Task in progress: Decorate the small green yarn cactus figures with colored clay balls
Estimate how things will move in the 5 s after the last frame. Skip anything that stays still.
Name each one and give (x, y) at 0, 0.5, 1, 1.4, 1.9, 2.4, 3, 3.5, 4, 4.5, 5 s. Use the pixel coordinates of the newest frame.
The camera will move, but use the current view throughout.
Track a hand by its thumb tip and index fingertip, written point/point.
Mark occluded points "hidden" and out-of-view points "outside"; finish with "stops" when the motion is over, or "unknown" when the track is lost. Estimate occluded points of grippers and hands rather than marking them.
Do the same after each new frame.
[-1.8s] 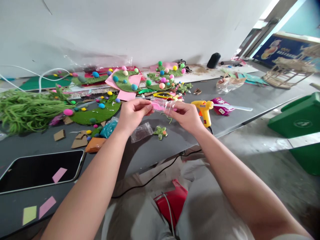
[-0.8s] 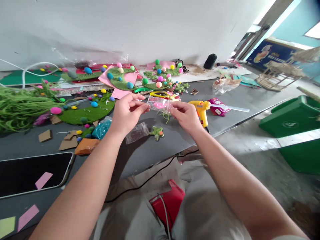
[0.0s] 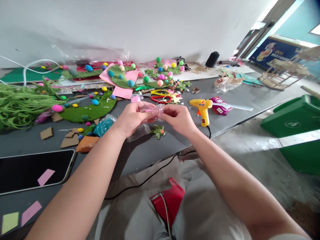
small clear bag of pink clay: (154, 112) (153, 113) (146, 110) (141, 113) (134, 117) (134, 117) (138, 117) (142, 116) (147, 112) (153, 108) (155, 110)
left hand: (161, 112)/(156, 108) (160, 112)/(156, 109) (150, 111)/(149, 103) (157, 109)/(161, 100) (170, 109)/(173, 99) (172, 108)/(174, 108) (153, 108)/(153, 98) (145, 120)/(141, 109) (151, 114)/(152, 106) (158, 110)/(158, 102) (161, 117)/(160, 103)
right hand: (158, 115)/(157, 113) (158, 114)/(157, 114) (168, 102)/(168, 109) (170, 109)/(168, 104) (173, 104)/(174, 98) (171, 103)/(169, 98) (170, 100)/(169, 102) (162, 103)/(162, 111) (165, 108)/(162, 109) (161, 109)/(161, 115) (162, 111)/(162, 115)

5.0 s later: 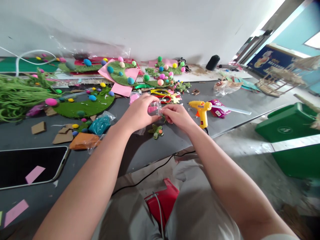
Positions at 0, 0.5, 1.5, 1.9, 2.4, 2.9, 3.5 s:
small clear bag of pink clay: (154, 109) (155, 110) (148, 105) hidden hidden hidden hidden
left hand: (160, 117)/(160, 102) (161, 116)/(162, 103) (151, 108)/(155, 100) (146, 111)/(153, 98) (150, 105)/(158, 98) (149, 104)/(157, 97) (148, 102)/(156, 98)
right hand: (161, 110)/(161, 115) (159, 111)/(158, 107) (174, 97)/(176, 105) (165, 109)/(163, 106) (161, 108)/(160, 107) (161, 103)/(160, 113) (161, 102)/(162, 111)

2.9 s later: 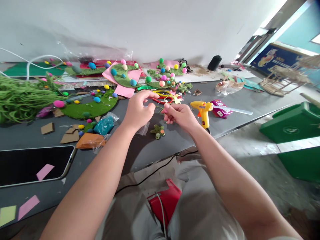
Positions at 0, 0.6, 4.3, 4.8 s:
left hand: (152, 105)/(159, 98) (151, 103)/(158, 99) (153, 93)/(166, 90) (150, 95)/(162, 95)
right hand: (163, 104)/(162, 113) (163, 103)/(164, 112) (148, 103)/(147, 86) (156, 110)/(151, 105)

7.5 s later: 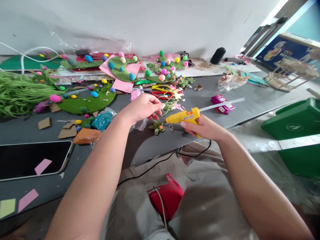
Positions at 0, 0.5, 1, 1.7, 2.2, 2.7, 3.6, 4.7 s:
yellow hot glue gun: (186, 118) (187, 120) (201, 107) (200, 107) (206, 100) stops
small green yarn cactus figure: (157, 127) (157, 127) (157, 127) (157, 127) (158, 127) (161, 122) (168, 113) (158, 122)
small pink clay ball: (163, 105) (163, 110) (161, 116) (160, 120) (160, 123) (162, 120) (170, 114) (162, 119)
left hand: (165, 106)/(162, 109) (169, 112)/(162, 113) (165, 119)/(164, 117) (168, 121)/(163, 125) (157, 129)/(157, 122) (161, 124)/(157, 118) (169, 117)/(172, 112) (159, 113)/(157, 111)
right hand: (180, 124)/(191, 133) (181, 127)/(190, 133) (191, 109)/(193, 120) (190, 110)/(192, 120) (196, 102)/(202, 109) (205, 115)/(214, 119) (171, 114)/(169, 110) (174, 106)/(172, 107)

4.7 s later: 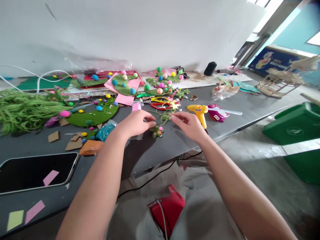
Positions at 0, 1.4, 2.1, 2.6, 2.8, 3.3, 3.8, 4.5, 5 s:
bag of teal clay: (106, 131) (106, 131) (129, 112) (154, 112) (154, 113) (154, 113) (154, 113) (155, 116) (124, 110)
left hand: (158, 124)/(156, 122) (100, 113)/(102, 109) (132, 115)/(134, 107) (157, 117)/(158, 106) (156, 117)/(159, 107) (156, 117)/(159, 107) (156, 119)/(160, 107) (157, 119)/(161, 109) (128, 113)/(126, 104)
right hand: (171, 117)/(170, 118) (146, 111)/(144, 109) (146, 113)/(143, 112) (160, 112)/(164, 110) (162, 113)/(165, 112) (162, 113)/(166, 111) (162, 114)/(159, 110) (159, 116)/(161, 117) (166, 107)/(170, 113)

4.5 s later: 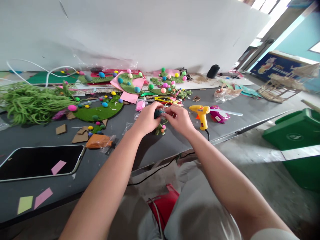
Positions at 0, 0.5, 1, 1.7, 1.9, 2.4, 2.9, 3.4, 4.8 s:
small clear bag of pink clay: (143, 116) (143, 116) (145, 115) (155, 112) (156, 112) (156, 112) (157, 113) (159, 115) (152, 109)
bag of teal clay: (159, 113) (129, 106) (126, 110) stops
left hand: (160, 117)/(165, 108) (132, 110)/(131, 101) (145, 118)/(148, 111) (153, 116)/(160, 104) (156, 118)/(161, 105) (166, 119)/(163, 105) (164, 121)/(163, 108) (161, 120)/(167, 109) (154, 112)/(156, 105)
right hand: (163, 114)/(165, 115) (170, 106)/(173, 111) (164, 114)/(164, 115) (161, 113)/(162, 118) (162, 114)/(161, 116) (162, 111)/(164, 119) (163, 114)/(163, 114) (161, 116)/(162, 116) (173, 104)/(173, 107)

